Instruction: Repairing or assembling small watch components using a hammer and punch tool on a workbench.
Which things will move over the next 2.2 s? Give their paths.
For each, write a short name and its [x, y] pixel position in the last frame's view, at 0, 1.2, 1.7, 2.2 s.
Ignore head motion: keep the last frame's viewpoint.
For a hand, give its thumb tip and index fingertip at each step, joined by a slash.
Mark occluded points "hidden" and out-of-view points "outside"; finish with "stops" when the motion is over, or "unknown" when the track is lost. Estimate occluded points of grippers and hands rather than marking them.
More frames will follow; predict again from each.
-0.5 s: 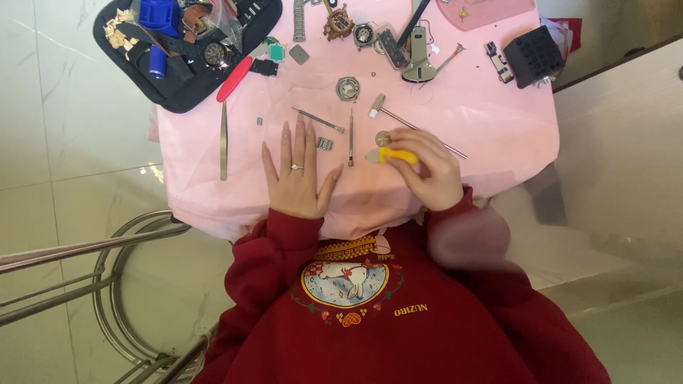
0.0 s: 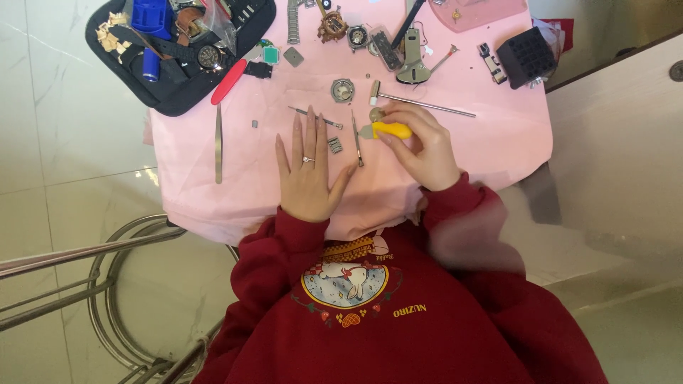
left hand: [354, 162]/[322, 118] [360, 206]/[342, 175] [358, 250]/[365, 222] [294, 128]/[295, 107]
right hand: [379, 133]/[382, 121] [378, 137]/[382, 123] [377, 137]/[381, 122] [408, 100]/[410, 95]

